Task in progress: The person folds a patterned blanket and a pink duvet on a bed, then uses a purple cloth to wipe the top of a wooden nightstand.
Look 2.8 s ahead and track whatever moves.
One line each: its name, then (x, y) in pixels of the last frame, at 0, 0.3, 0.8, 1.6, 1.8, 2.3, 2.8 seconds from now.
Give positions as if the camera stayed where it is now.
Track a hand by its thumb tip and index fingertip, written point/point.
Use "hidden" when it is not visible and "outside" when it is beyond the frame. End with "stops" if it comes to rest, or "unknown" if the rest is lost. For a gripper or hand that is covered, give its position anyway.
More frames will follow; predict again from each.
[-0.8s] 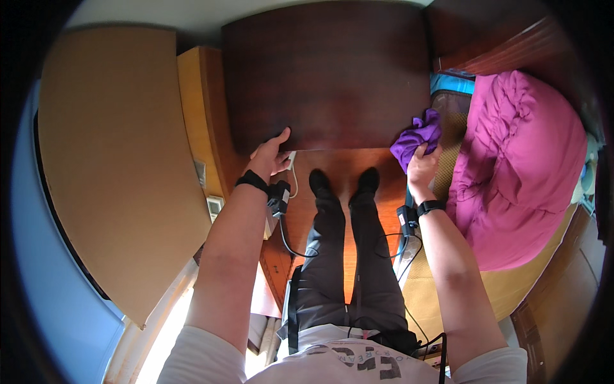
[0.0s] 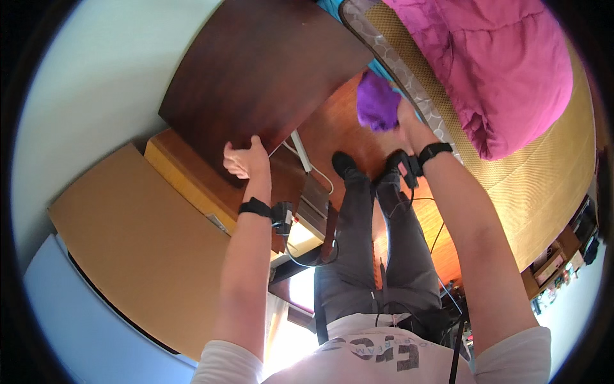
purple cloth: (377, 102) (346, 62) (281, 138) (295, 129) (333, 84) (357, 71) (301, 129)
left hand: (254, 137)/(229, 146) (243, 104)/(220, 98) (248, 105)/(228, 90) (253, 106)/(236, 89) stops
right hand: (391, 90)/(379, 91) (375, 49)/(359, 48) (295, 133)/(297, 124) (300, 125)/(299, 122) (348, 81)/(348, 80) (366, 60)/(359, 57) (307, 115)/(300, 111)

